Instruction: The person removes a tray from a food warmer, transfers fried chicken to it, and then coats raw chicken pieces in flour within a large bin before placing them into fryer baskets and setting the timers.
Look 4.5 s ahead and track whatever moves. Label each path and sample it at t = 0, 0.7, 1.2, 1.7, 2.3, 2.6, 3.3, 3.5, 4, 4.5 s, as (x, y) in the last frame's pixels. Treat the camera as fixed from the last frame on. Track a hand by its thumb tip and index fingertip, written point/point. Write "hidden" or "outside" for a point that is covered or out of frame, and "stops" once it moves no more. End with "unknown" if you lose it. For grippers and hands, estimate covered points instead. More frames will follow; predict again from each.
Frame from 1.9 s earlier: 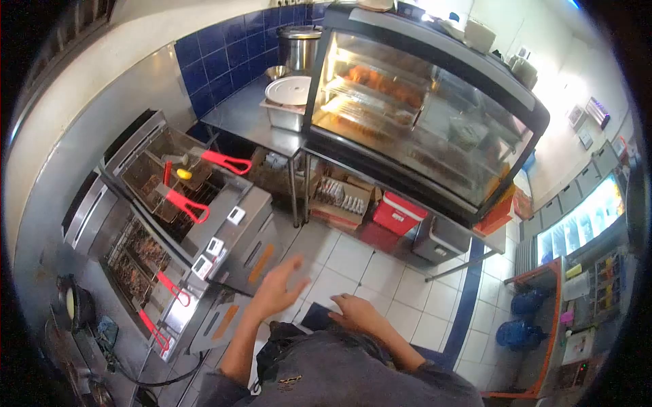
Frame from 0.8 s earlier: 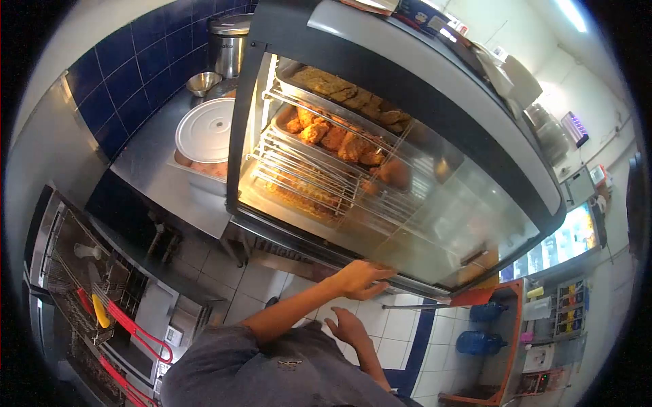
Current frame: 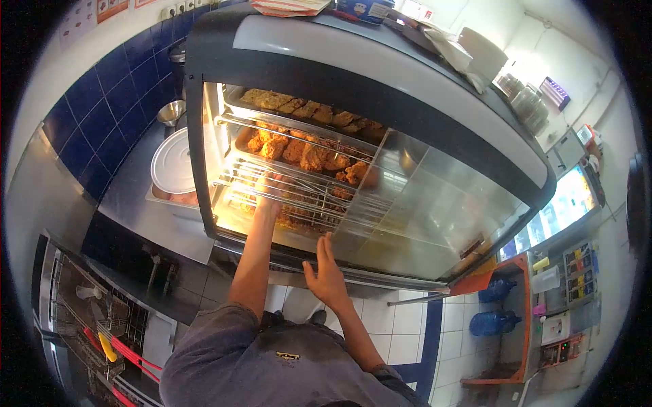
metal tray with two fried chicken pieces: (290, 207) (305, 221) (297, 239) (287, 251) (287, 229) (290, 213) (336, 227) (334, 233) (330, 237) (327, 239)
left hand: (269, 171)/(273, 173) (302, 259)/(311, 250) (250, 262)/(257, 264) (270, 307)/(274, 306) (261, 259)/(267, 261) (270, 237)/(276, 240) (274, 227)/(287, 246) (274, 225)/(286, 245) (270, 223)/(282, 247) (266, 220)/(277, 245)
right hand: (307, 263)/(324, 238) (335, 250)/(333, 248) (348, 245)/(346, 247) (355, 254)/(346, 254) (341, 265)/(332, 268) (341, 262)/(327, 271) (321, 285)/(326, 287) (314, 283)/(320, 285) (307, 284)/(313, 285) (303, 283)/(311, 283)

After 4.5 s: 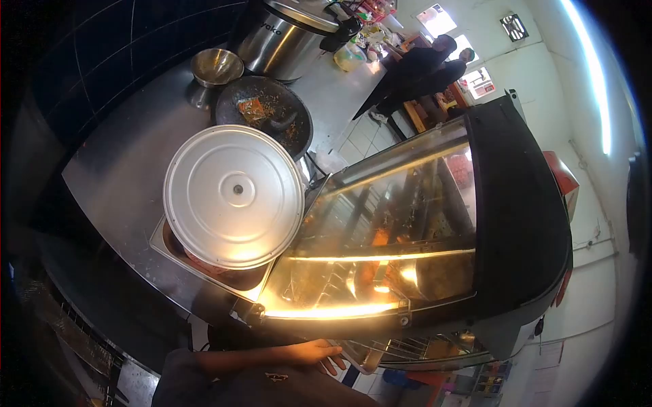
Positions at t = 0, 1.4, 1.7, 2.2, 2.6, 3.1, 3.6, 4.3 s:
metal tray with two fried chicken pieces: (369, 351) (362, 361) (359, 360) outside outside outside hidden hidden
left hand: (342, 348)/(343, 367) (349, 390)/(340, 394) (355, 388)/(342, 376) outside outside outside unknown
right hand: (324, 368)/(325, 363) (356, 389)/(357, 378) (366, 387)/(362, 379) (350, 401)/(335, 400) outside outside unknown

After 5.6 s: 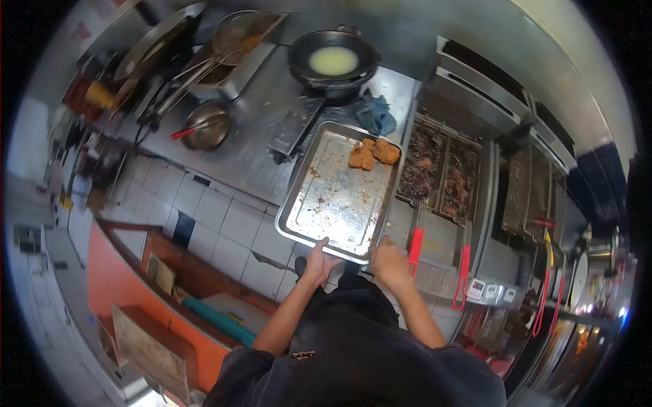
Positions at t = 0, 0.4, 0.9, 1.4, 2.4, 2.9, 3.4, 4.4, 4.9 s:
metal tray with two fried chicken pieces: (341, 190) (345, 181) (355, 190) stops
left hand: (328, 239)/(334, 236) (334, 235)/(347, 256) (336, 254)/(339, 270) (345, 287)/(358, 307) (317, 351)/(343, 347) (310, 378)/(328, 378) (351, 346)/(362, 340) (415, 356)/(421, 349) (441, 384)/(442, 382)
right hand: (378, 255)/(386, 244) (358, 257)/(377, 246) (346, 280)/(353, 279) (298, 281)/(317, 264) (331, 312)/(348, 308) (302, 325)/(317, 316) (345, 327)/(360, 316) (420, 345)/(429, 321) (437, 367)/(444, 342)

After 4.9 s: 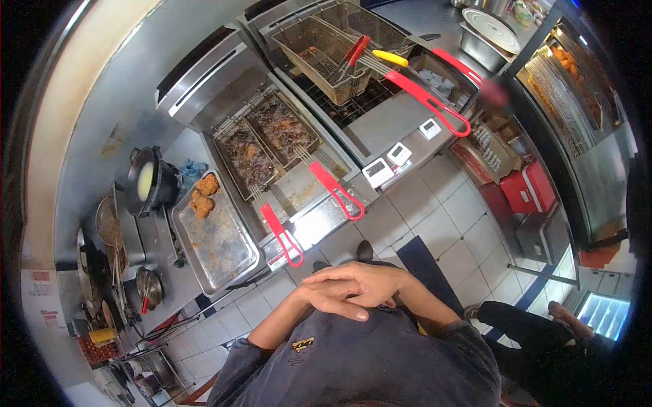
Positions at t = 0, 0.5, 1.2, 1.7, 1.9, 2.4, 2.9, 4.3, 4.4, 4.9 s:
left hand: (363, 322)/(387, 308) (375, 319)/(378, 310) (373, 374)/(377, 385) (379, 378)/(382, 393) (368, 386)/(380, 403) (368, 394)/(396, 379) (369, 403)/(387, 388) (367, 379)/(389, 385) (369, 378)/(392, 382) outside/(385, 402)
right hand: (340, 308)/(308, 282) (302, 332)/(301, 324) outside/(399, 401) outside outside unknown

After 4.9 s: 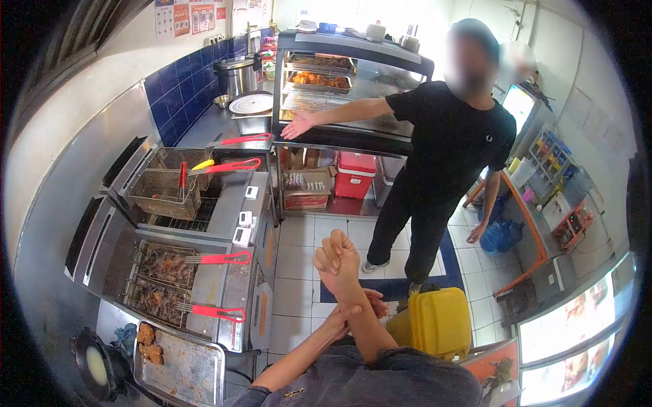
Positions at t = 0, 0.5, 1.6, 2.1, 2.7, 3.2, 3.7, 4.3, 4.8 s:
left hand: (359, 309)/(379, 296) (373, 319)/(383, 317) (366, 326)/(379, 315) (361, 322)/(363, 322) (362, 334)/(366, 331) (360, 333)/(364, 333) (363, 332)/(367, 330) stops
right hand: (329, 244)/(341, 251) (339, 256)/(350, 261) (299, 275)/(296, 275) (299, 298)/(291, 298) (289, 336)/(278, 333) (284, 335)/(273, 332) (286, 326)/(276, 326) stops

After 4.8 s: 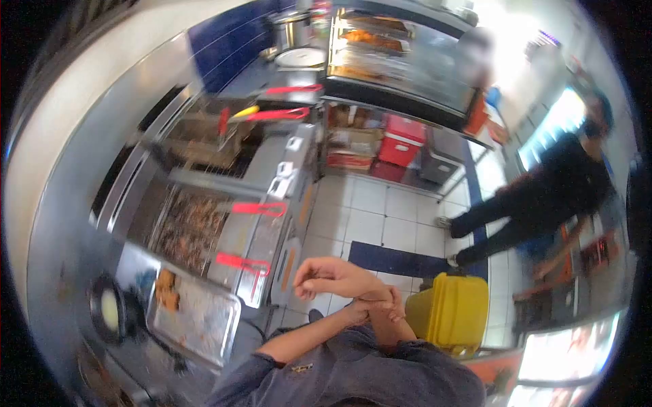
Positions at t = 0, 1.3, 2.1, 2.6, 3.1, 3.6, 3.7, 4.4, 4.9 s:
left hand: (390, 308)/(396, 307) (396, 310)/(397, 309) (393, 310)/(397, 308) (391, 304)/(396, 304) (418, 278)/(420, 279) (432, 218)/(435, 218) (424, 209)/(431, 211) (224, 265)/(217, 273) (221, 257)/(227, 258)
right hand: (308, 286)/(298, 284) (310, 289)/(302, 289) (310, 286)/(300, 284) (308, 281)/(298, 279) (342, 244)/(335, 246) (364, 192)/(358, 193) (355, 187)/(350, 189) (249, 200)/(251, 196) (236, 207)/(246, 218)

